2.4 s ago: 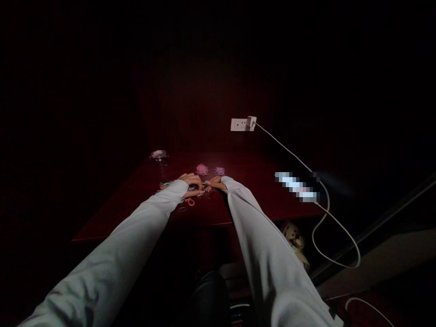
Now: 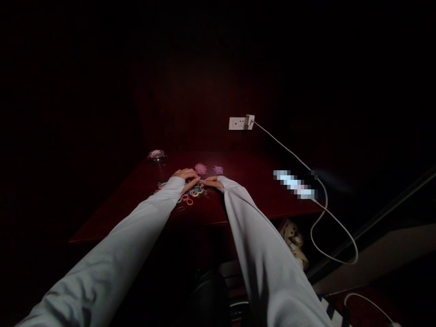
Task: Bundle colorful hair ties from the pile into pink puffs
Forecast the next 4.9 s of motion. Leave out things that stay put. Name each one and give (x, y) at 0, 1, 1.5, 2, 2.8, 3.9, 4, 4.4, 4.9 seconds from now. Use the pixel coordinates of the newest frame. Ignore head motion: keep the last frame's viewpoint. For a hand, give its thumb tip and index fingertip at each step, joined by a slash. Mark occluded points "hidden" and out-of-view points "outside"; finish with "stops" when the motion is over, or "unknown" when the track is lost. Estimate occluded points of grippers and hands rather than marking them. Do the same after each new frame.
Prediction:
small purple hair tie: (202, 182) (202, 182) (221, 168) hidden hidden hidden hidden hidden hidden
small purple hair tie: hidden hidden hidden hidden hidden (199, 184) (199, 183) (201, 180) (221, 169)
left hand: (198, 178)/(199, 180) (202, 179)/(206, 179) (193, 173)/(195, 174) (191, 174)/(194, 176) (185, 168)/(185, 174) (193, 176)/(189, 182) (196, 178)/(193, 182) (200, 180)/(196, 185) (189, 171)/(187, 177)
right hand: (198, 180)/(199, 187) (199, 183)/(198, 185) (223, 169)/(223, 171) (231, 166)/(225, 171) (207, 176)/(207, 176) (199, 183)/(199, 184) (199, 181)/(200, 184) (199, 178)/(200, 182) (223, 168)/(222, 171)

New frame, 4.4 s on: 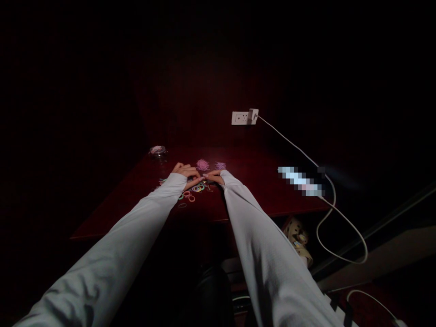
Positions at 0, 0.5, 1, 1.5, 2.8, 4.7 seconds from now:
small purple hair tie: (203, 176) (223, 165) hidden hidden hidden hidden
left hand: (202, 176)/(198, 181) (191, 167)/(189, 173) (187, 165)/(183, 173) (178, 164)/(173, 172) (182, 163)/(184, 170) (194, 178)/(193, 180)
right hand: (201, 174)/(202, 178) (226, 164)/(225, 167) (228, 162)/(225, 170) (206, 166)/(203, 171) (196, 172)/(194, 179) (199, 169)/(198, 173)

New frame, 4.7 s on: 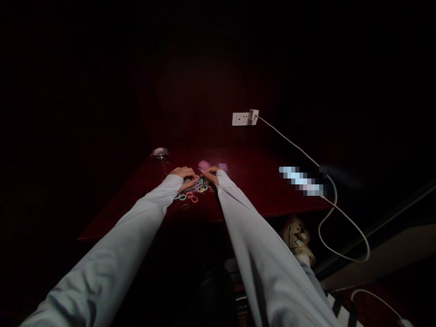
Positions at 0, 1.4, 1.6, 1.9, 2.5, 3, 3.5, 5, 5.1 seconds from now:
pile of colorful hair ties: (193, 189) (193, 189) (193, 189) (193, 189) (184, 187) (183, 186) (193, 187) stops
right hand: (201, 170)/(200, 174) (211, 166)/(211, 170) (213, 164)/(211, 168) (217, 160)/(211, 172) (190, 182)/(186, 174) (199, 184)/(193, 181) (203, 175)/(198, 174) (195, 179)/(198, 178) (194, 177)/(198, 177)

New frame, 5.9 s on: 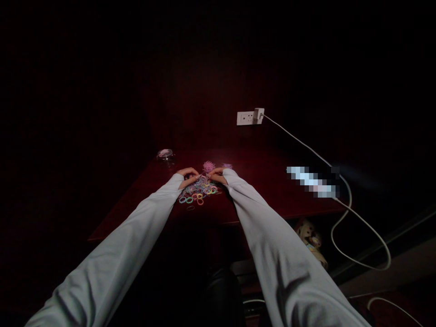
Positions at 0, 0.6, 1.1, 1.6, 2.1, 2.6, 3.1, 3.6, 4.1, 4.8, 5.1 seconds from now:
small purple hair tie: (204, 175) (204, 176) (203, 174) (203, 176) (202, 176) (203, 173) (204, 176) (212, 173) hidden hidden hidden
left hand: (199, 176)/(198, 178) (200, 177)/(198, 179) (201, 178)/(199, 180) (203, 182)/(200, 181) (201, 179)/(199, 181) (200, 177)/(198, 180) (200, 175)/(199, 178) (199, 174)/(197, 176) (189, 167)/(189, 171) (177, 171)/(182, 172) (191, 188)/(187, 178)
right hand: (204, 175)/(206, 178) (206, 175)/(207, 177) (202, 173)/(204, 174) (199, 174)/(202, 176) (200, 175)/(203, 178) (203, 171)/(205, 175) (205, 176)/(205, 175) (211, 170)/(211, 172) (214, 161)/(215, 166) (219, 176)/(216, 176) (211, 188)/(213, 178)

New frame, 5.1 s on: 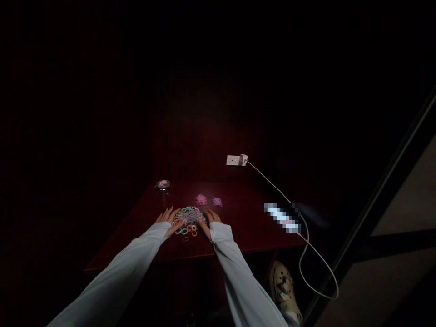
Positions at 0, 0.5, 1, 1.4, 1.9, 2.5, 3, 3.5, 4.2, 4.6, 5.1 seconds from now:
small purple hair tie: hidden hidden hidden hidden hidden hidden (194, 218) (197, 209) (203, 201) (211, 197) (216, 189)
left hand: (182, 219)/(179, 209) (190, 221)/(191, 209) (189, 207)/(193, 209) (196, 184)/(189, 191) (194, 198)/(191, 205) (193, 206)/(188, 211) (190, 211)/(189, 214) (196, 206)/(192, 212) (195, 202)/(190, 209) stops
right hand: (200, 220)/(202, 210) (193, 228)/(201, 210) (195, 222)/(196, 210) (199, 217)/(196, 210) (194, 216)/(196, 214) (193, 218)/(194, 215) (193, 218)/(193, 218) (193, 210)/(196, 212) (203, 199)/(203, 202) (211, 197)/(213, 199) (216, 191)/(217, 193)

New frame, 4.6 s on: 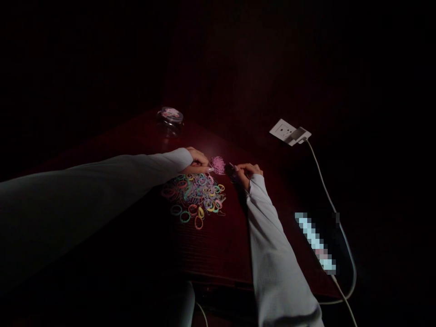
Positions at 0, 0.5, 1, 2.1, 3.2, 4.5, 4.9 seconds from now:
small purple hair tie: (232, 166) (245, 160) hidden hidden hidden hidden hidden
small purple hair tie: hidden hidden hidden hidden (207, 177) (215, 166) (217, 165)
left hand: (213, 171)/(193, 170) (211, 171)/(194, 172) (211, 171)/(202, 174) (210, 162)/(204, 169) (209, 157)/(194, 166) (209, 163)/(196, 167) (210, 164)/(195, 168)
right hand: (233, 167)/(233, 170) (245, 162)/(243, 166) (237, 161)/(238, 170) (248, 166)/(251, 175) (202, 177)/(204, 175) (212, 167)/(211, 171) (216, 163)/(216, 172)

